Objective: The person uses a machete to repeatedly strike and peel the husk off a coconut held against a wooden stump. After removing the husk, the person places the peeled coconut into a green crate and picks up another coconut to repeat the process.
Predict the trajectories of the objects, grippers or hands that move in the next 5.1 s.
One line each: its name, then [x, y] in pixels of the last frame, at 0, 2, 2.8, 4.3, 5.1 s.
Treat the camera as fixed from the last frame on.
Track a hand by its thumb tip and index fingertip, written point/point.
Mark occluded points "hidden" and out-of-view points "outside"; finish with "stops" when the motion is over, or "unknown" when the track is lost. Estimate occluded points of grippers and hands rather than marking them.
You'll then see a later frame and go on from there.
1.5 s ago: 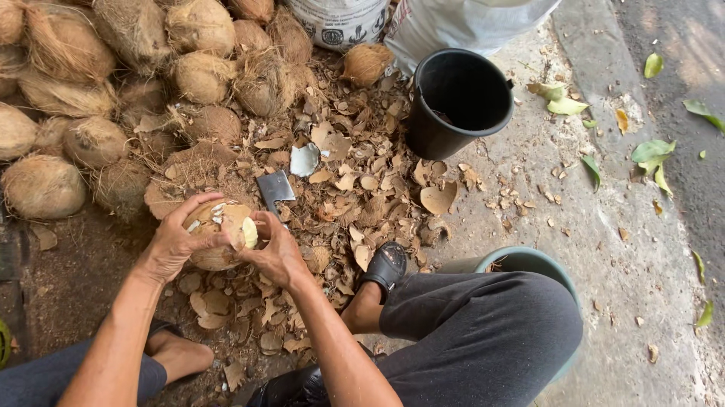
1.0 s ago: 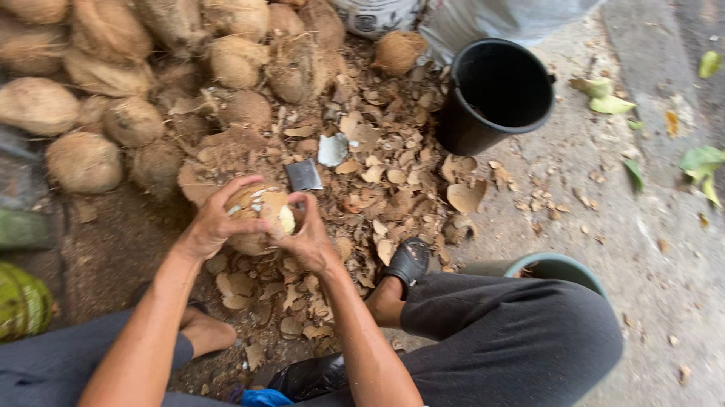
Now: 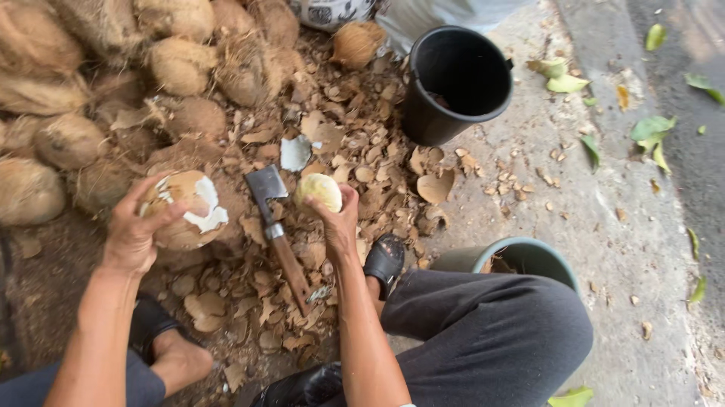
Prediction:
shelled coconut with exposed white flesh: [183, 209] outside hidden hidden hidden
machete with wooden handle: [275, 232] [275, 232] [214, 247] [203, 318] [225, 219]
tan husked coconut: [181, 66] [181, 66] [181, 66] outside [103, 134]
left hand: [184, 210]/[176, 176] outside outside [168, 46]/outside [136, 131]/[58, 105]

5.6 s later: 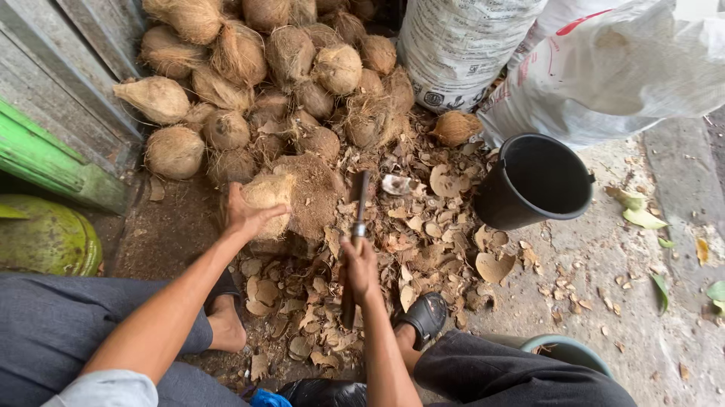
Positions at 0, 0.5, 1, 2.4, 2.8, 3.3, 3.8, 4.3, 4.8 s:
machete with wooden handle: [358, 234] [411, 246] [414, 241] [328, 244] [327, 248] [354, 233] [347, 234] [367, 225] [374, 222]
tan husked coconut: [263, 206] [281, 205] [284, 206] [290, 201] [292, 205] [288, 212] [286, 206] [289, 211] [284, 208]
fibrous piece of coconut husk: hidden hidden hidden hidden hidden hidden [316, 192] [327, 205] [327, 204]
left hand: [287, 206]/[248, 187] [297, 190]/[273, 181] [291, 182]/[277, 181] [280, 176]/[281, 181] [284, 181]/[283, 187] [303, 219]/[275, 181] [289, 184]/[274, 186] [290, 191]/[279, 194] [284, 191]/[276, 182]
right hand: [351, 240]/[354, 254] [399, 249]/[400, 257] [400, 244]/[404, 249] [322, 243]/[325, 258] [322, 252]/[327, 266] [336, 238]/[339, 254] [330, 239]/[334, 257] [336, 232]/[340, 249] [353, 233]/[355, 248]

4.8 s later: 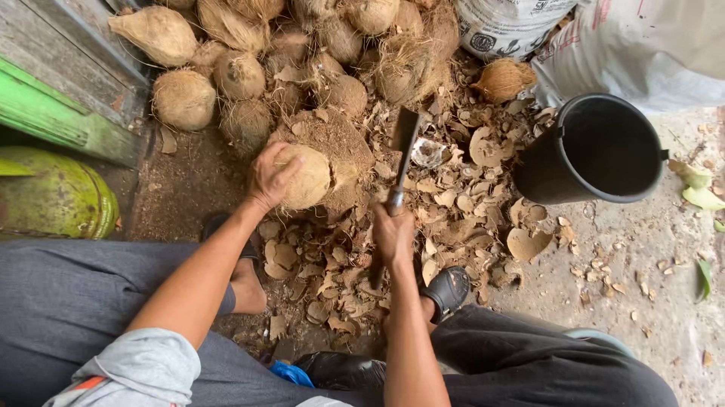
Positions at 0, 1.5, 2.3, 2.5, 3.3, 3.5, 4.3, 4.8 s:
machete with wooden handle: [395, 198] [392, 214] [392, 214] [392, 214] [392, 214] [392, 214] [411, 192] [360, 208]
tan husked coconut: [298, 176] [307, 159] [310, 140] [311, 143] [285, 168] [286, 175] [301, 171] [303, 170]
fibrous piece of coconut husk: [344, 174] [333, 191] [373, 225] outside hidden hidden hidden hidden
left hand: [299, 159]/[290, 148] [330, 171]/[316, 131] [333, 155]/[310, 111] [330, 148]/[312, 112] [313, 171]/[281, 138] [308, 168]/[257, 138] [308, 147]/[280, 140] [307, 138]/[290, 145]
right hand: [371, 208]/[373, 224] [328, 192]/[336, 182] [376, 236]/[385, 222] [681, 340]/[702, 331] [631, 358]/[649, 351] [425, 253]/[431, 250] [391, 208]/[403, 203] [347, 220]/[352, 229]

